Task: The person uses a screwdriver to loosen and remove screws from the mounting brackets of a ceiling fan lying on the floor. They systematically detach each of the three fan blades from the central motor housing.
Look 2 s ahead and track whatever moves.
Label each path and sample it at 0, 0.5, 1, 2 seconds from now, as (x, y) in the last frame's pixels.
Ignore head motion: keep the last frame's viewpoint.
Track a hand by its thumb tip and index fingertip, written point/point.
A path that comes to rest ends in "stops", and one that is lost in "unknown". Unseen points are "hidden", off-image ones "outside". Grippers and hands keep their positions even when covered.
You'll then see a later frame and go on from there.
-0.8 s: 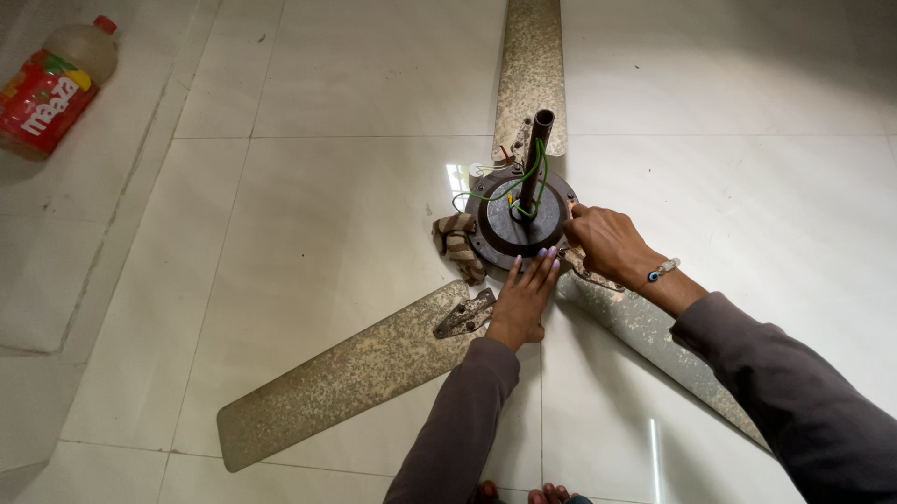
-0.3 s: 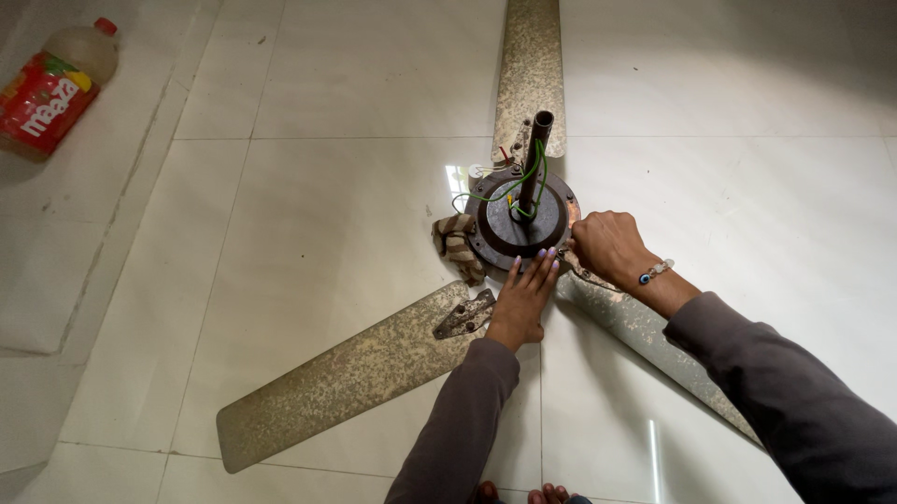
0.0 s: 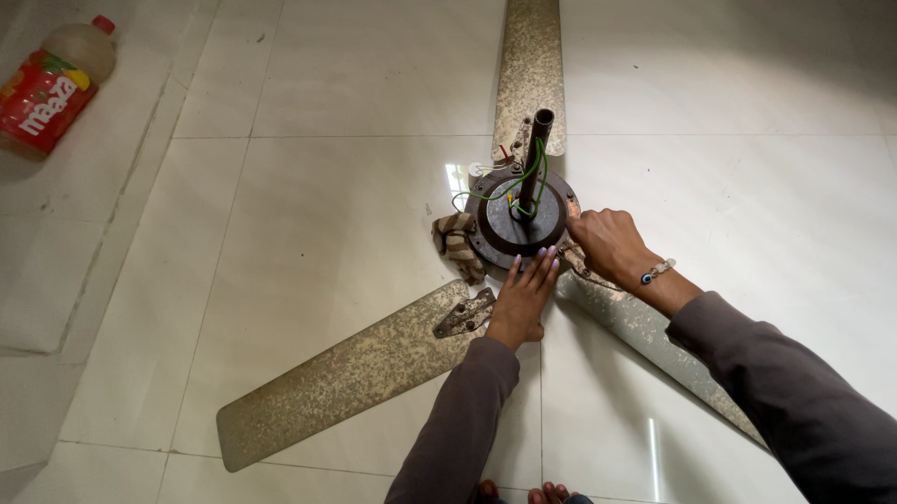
right hand: (591, 226)/(594, 237) (598, 230)/(593, 234) (591, 243)/(587, 246) (559, 252)/(577, 255)

